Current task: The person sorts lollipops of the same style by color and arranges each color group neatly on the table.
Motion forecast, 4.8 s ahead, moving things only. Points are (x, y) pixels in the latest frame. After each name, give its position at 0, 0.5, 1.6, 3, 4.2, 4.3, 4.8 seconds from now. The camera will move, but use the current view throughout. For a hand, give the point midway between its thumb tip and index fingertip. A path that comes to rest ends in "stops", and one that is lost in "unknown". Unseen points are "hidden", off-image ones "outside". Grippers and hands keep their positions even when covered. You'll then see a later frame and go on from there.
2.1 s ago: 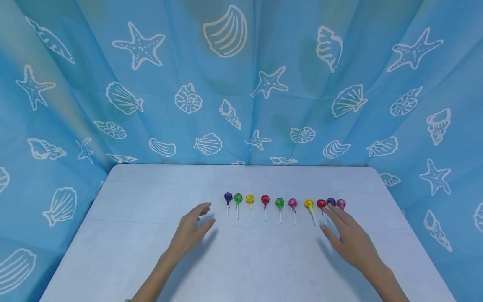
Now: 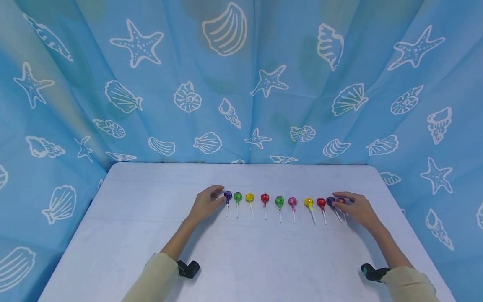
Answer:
purple lollipop: (228, 197) (227, 196) (203, 188) (196, 179) stops
purple lollipop: (331, 202) (330, 202) (330, 202) (321, 187) (243, 184) (240, 182) (221, 179)
left hand: (229, 191) (232, 191) (209, 183) (200, 174) stops
right hand: (333, 197) (332, 199) (331, 199) (321, 185) (248, 181) (244, 179) (226, 175)

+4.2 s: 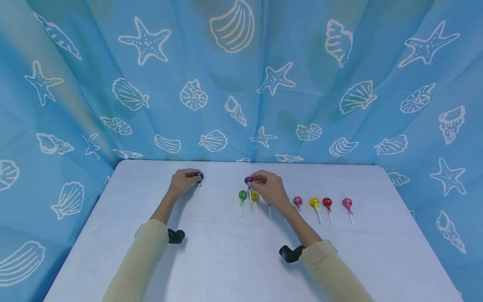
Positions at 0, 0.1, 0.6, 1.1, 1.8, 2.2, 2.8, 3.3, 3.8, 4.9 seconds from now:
purple lollipop: (248, 182) (245, 180) (226, 177) (216, 177) stops
left hand: (205, 173) (205, 173) (205, 173) (205, 173) (205, 172) (205, 172) (205, 172) (202, 170) (208, 173) (242, 189)
right hand: (253, 179) (249, 178) (231, 174) (220, 174) (219, 174) (219, 174) (220, 173) (227, 172) (249, 172) (288, 192)

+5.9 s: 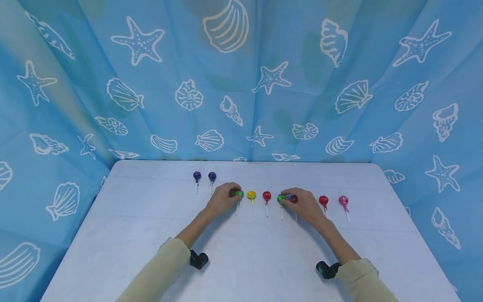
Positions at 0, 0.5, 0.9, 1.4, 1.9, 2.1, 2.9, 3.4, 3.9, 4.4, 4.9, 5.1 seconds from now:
green lollipop: (239, 195) (230, 198) (209, 200) (195, 205) stops
green lollipop: (281, 200) (281, 199) (281, 200) (281, 200) (281, 200) (280, 200) (263, 201) (232, 201) (213, 205) (210, 203) stops
left hand: (245, 192) (236, 194) (216, 196) (202, 201) (201, 202) (201, 202) (201, 202) (201, 201) stops
right hand: (283, 196) (283, 197) (283, 196) (283, 197) (283, 197) (282, 197) (265, 197) (236, 198) (217, 202) (214, 200) stops

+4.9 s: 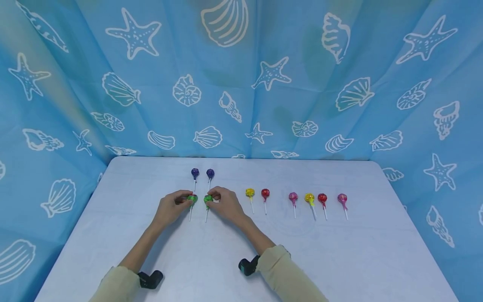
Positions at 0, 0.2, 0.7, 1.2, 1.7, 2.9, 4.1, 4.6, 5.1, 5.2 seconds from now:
left hand: (199, 195) (198, 195) (198, 196) (198, 195) (196, 193) (238, 198) (253, 190) stops
right hand: (212, 196) (212, 196) (212, 196) (213, 196) (215, 196) (282, 189) (310, 194) stops

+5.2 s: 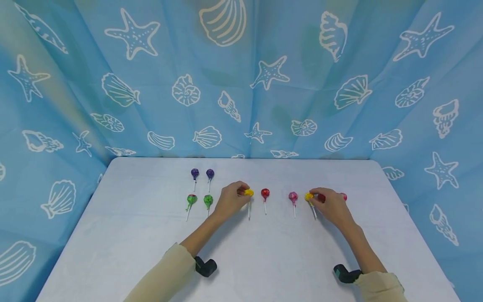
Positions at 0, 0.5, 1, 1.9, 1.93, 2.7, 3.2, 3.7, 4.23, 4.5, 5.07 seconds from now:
yellow lollipop: (248, 194) (226, 214) (192, 234) (185, 235) stops
yellow lollipop: (309, 198) (309, 198) (307, 199) (252, 221) (248, 223) (205, 236) stops
left hand: (253, 191) (230, 210) (199, 230) (192, 231) (192, 231) (192, 230) (192, 228) (192, 227) (191, 225) (189, 220) (212, 213)
right hand: (311, 194) (311, 195) (309, 195) (256, 216) (252, 218) (210, 231) (208, 227) (208, 228) (210, 227) (214, 227) (245, 215)

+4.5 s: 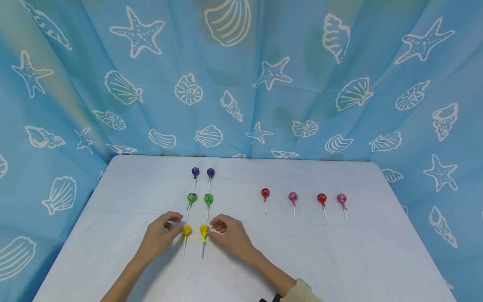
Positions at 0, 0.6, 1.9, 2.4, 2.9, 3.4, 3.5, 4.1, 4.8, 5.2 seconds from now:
red lollipop: (265, 194) (265, 194) (265, 194) (265, 194) (265, 193) (266, 193) (266, 193) (242, 178) (233, 176) (232, 175)
left hand: (190, 219) (213, 212) (263, 194) (267, 191) (268, 187) (270, 189) (270, 189) (247, 175) (237, 172) (236, 171)
right hand: (214, 226) (245, 214) (330, 193) (327, 192) (324, 194) stops

